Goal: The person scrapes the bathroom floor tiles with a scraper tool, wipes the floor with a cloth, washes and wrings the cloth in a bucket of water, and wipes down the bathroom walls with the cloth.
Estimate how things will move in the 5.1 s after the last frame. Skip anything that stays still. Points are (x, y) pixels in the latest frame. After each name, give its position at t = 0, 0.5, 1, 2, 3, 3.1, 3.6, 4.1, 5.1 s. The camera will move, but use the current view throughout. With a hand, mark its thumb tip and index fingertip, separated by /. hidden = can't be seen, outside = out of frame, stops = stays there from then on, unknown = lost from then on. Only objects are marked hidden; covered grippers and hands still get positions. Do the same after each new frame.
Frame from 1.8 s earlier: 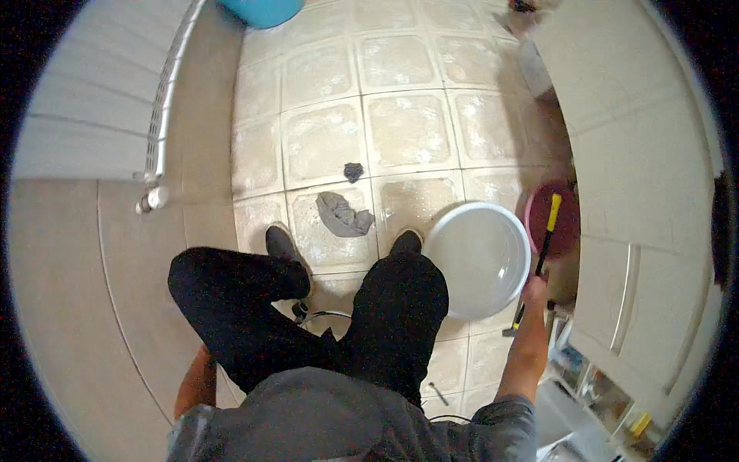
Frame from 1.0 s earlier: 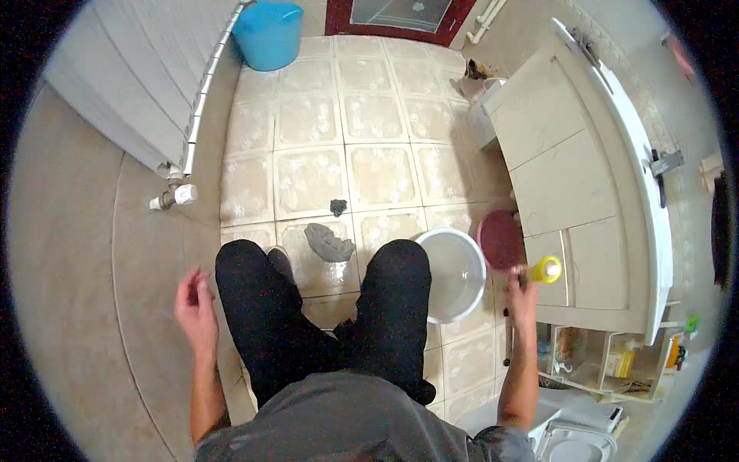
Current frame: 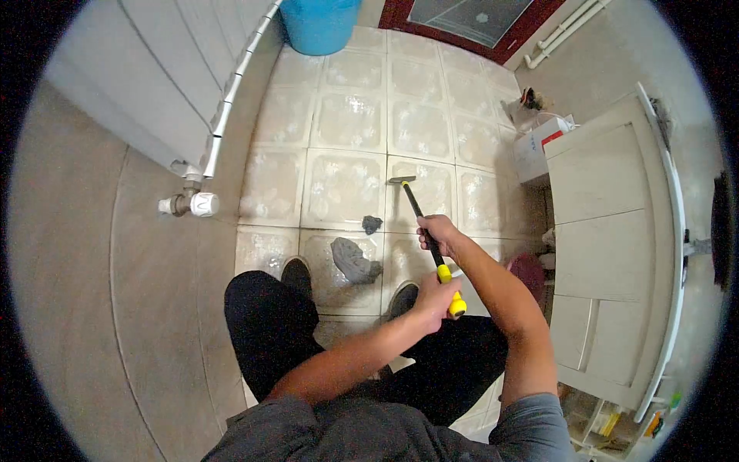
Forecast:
black and yellow long-handled scraper: (430, 240) (430, 243) (424, 244) (422, 243) (420, 236) (418, 226) (417, 228) (397, 221) (407, 228)
left hand: (463, 281)/(458, 280) (448, 269)/(451, 277) (435, 270)/(445, 278) (430, 265)/(439, 276) (425, 251)/(436, 263) (422, 246)/(434, 258) (420, 239)/(430, 251) (395, 232)/(403, 245) (406, 247)/(416, 259)
right hand: (417, 220)/(419, 224) (417, 219)/(415, 220) (410, 220)/(409, 223) (409, 215)/(407, 219) (407, 205)/(408, 210) (408, 202)/(409, 207) (405, 200)/(407, 205) (388, 195)/(392, 200) (397, 206)/(402, 207)

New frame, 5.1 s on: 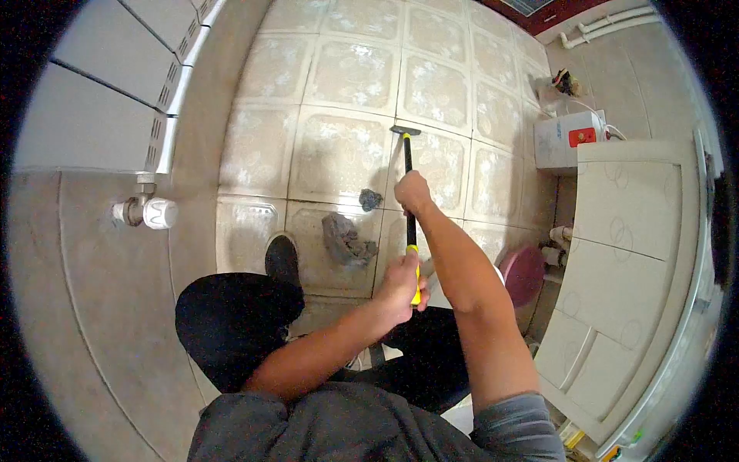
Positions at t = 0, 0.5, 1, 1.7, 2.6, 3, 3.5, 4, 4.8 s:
black and yellow long-handled scraper: (411, 219) (409, 225) (408, 212) (425, 193) (423, 176) (431, 150) (439, 132) (445, 151) (436, 206)
left hand: (410, 253)/(419, 267) (411, 253)/(418, 270) (404, 242)/(412, 257) (428, 221)/(440, 236) (433, 196)/(444, 214) (441, 170)/(450, 185) (451, 142)/(463, 154) (455, 169)/(466, 182) (442, 236)/(451, 250)
right hand: (401, 186)/(407, 187) (400, 184)/(405, 187) (401, 175)/(400, 182) (411, 158)/(416, 142) (408, 138)/(412, 122) (414, 118)/(418, 113) (418, 103)/(421, 100) (426, 119)/(427, 106) (421, 169)/(420, 161)

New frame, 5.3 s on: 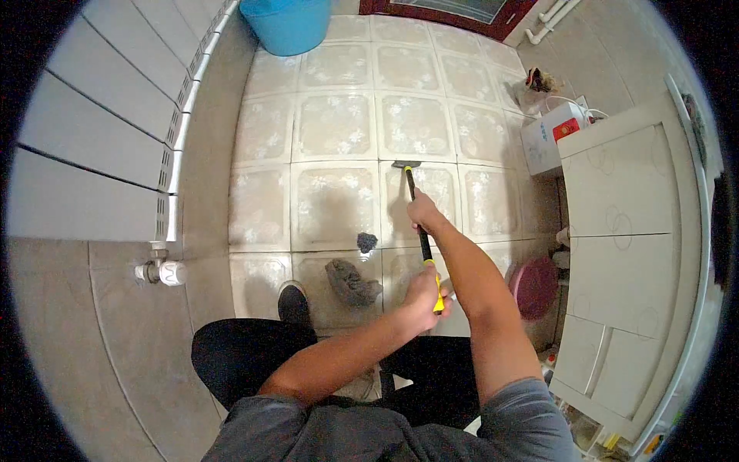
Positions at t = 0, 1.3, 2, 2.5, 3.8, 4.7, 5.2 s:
black and yellow long-handled scraper: (424, 239) (470, 241) (478, 239) (468, 240) (401, 246) (417, 297) (414, 290)
left hand: (429, 266)/(439, 281) (484, 265)/(491, 278) (491, 266)/(496, 279) (477, 265)/(484, 280) (406, 282)/(414, 297) (422, 330)/(435, 346) (418, 322)/(429, 336)
right hand: (413, 209)/(413, 197) (450, 208)/(454, 196) (461, 211)/(463, 200) (450, 209)/(454, 198) (388, 212)/(398, 202) (404, 262)/(410, 247) (399, 251)/(407, 237)

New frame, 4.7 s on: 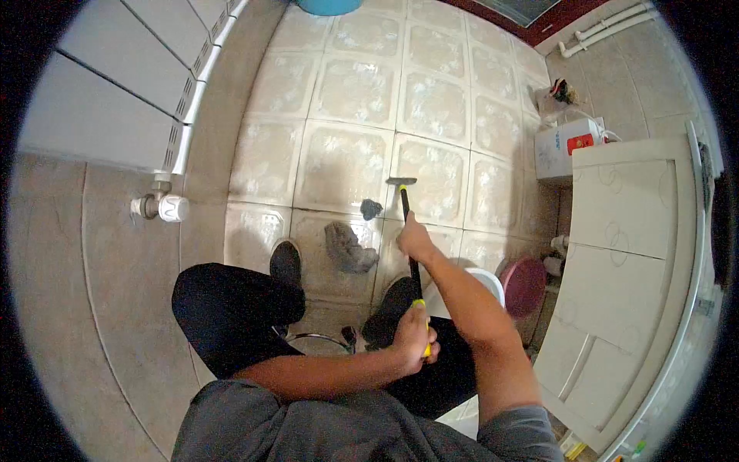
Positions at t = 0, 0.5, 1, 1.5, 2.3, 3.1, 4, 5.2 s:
black and yellow long-handled scraper: (415, 268) (412, 261) (409, 241) (407, 235) (402, 225) (426, 267) (438, 420) hidden
left hand: (419, 300)/(429, 318) (415, 291)/(424, 307) (409, 271)/(419, 287) (406, 262)/(416, 279) (399, 258)/(409, 274) (432, 319)/(436, 332) (142, 283)/(153, 261) (307, 172)/(301, 174)
right hand: (403, 233)/(411, 219) (401, 221)/(410, 209) (402, 202)/(410, 192) (402, 196)/(410, 188) (400, 191)/(409, 182) (417, 220)/(418, 223) (442, 406)/(445, 405) (447, 283)/(447, 271)

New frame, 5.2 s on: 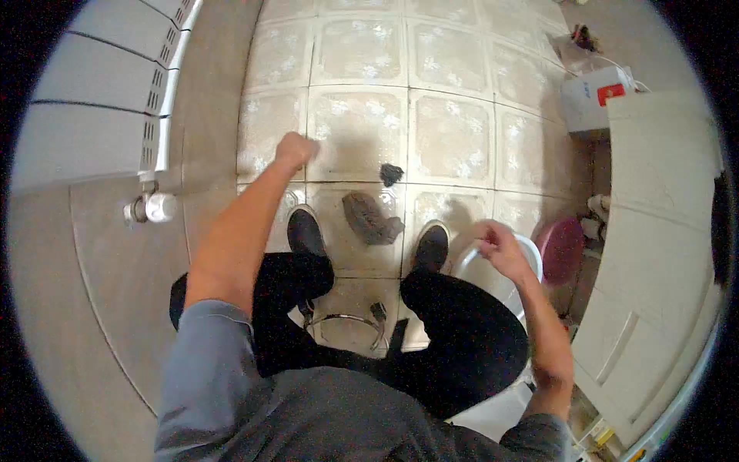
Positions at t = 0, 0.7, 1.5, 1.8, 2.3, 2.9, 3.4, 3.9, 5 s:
grey cleaning cloth: (371, 219) (457, 109) (434, 120) (455, 70) (504, 100) (502, 117) (431, 147) (393, 187) (367, 106)
dark steel wool scrubber: (390, 174) (390, 174) (390, 174) (390, 174) (390, 174) (390, 174) (390, 174) (373, 192) (264, 226)
left hand: (312, 142)/(306, 145) (308, 105)/(292, 96) (309, 103)/(294, 91) (308, 103)/(293, 89) (306, 101)/(292, 87) (306, 103)/(291, 90) (314, 107)/(302, 95) (368, 194)/(376, 182) (271, 226)/(264, 218)
right hand: (477, 248)/(477, 236) (457, 113)/(452, 99) (441, 115)/(434, 106) (452, 82)/(455, 69) (496, 104)/(497, 95) (496, 116)/(497, 107) (445, 149)/(439, 134) (406, 196)/(396, 184) (374, 109)/(369, 94)

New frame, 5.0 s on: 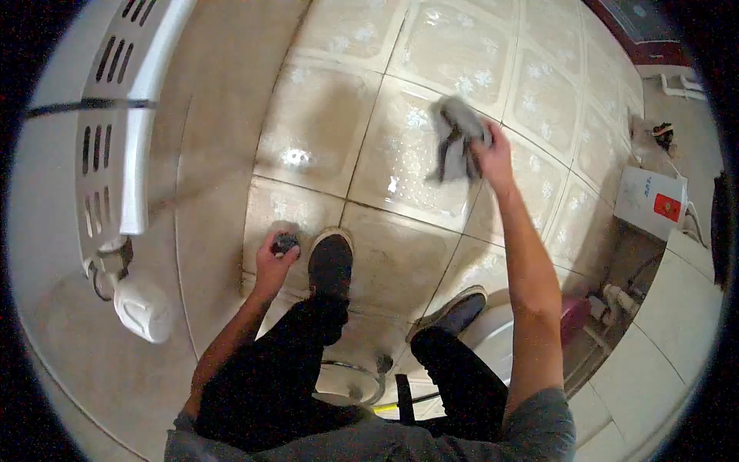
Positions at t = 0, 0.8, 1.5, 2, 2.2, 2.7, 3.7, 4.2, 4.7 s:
grey cleaning cloth: (458, 136) (414, 135) (414, 124) (435, 168) (435, 113) (404, 143) (489, 173) (491, 229) (435, 252)
dark steel wool scrubber: (284, 243) (281, 233) (294, 221) (286, 226) (274, 230) (270, 237) (263, 249) (257, 256) (270, 253)
left hand: (296, 248)/(288, 234) (295, 238)/(286, 223) (305, 227)/(296, 210) (298, 232)/(291, 218) (286, 233)/(280, 222) (283, 236)/(277, 228) (272, 251)/(259, 243) (269, 259)/(257, 249) (282, 255)/(268, 245)
right hand: (470, 147)/(469, 124) (406, 141)/(411, 121) (411, 128)/(415, 111) (439, 166)/(445, 145) (423, 117)/(434, 96) (413, 144)/(415, 120) (488, 187)/(492, 162) (507, 251)/(513, 221) (447, 269)/(450, 256)

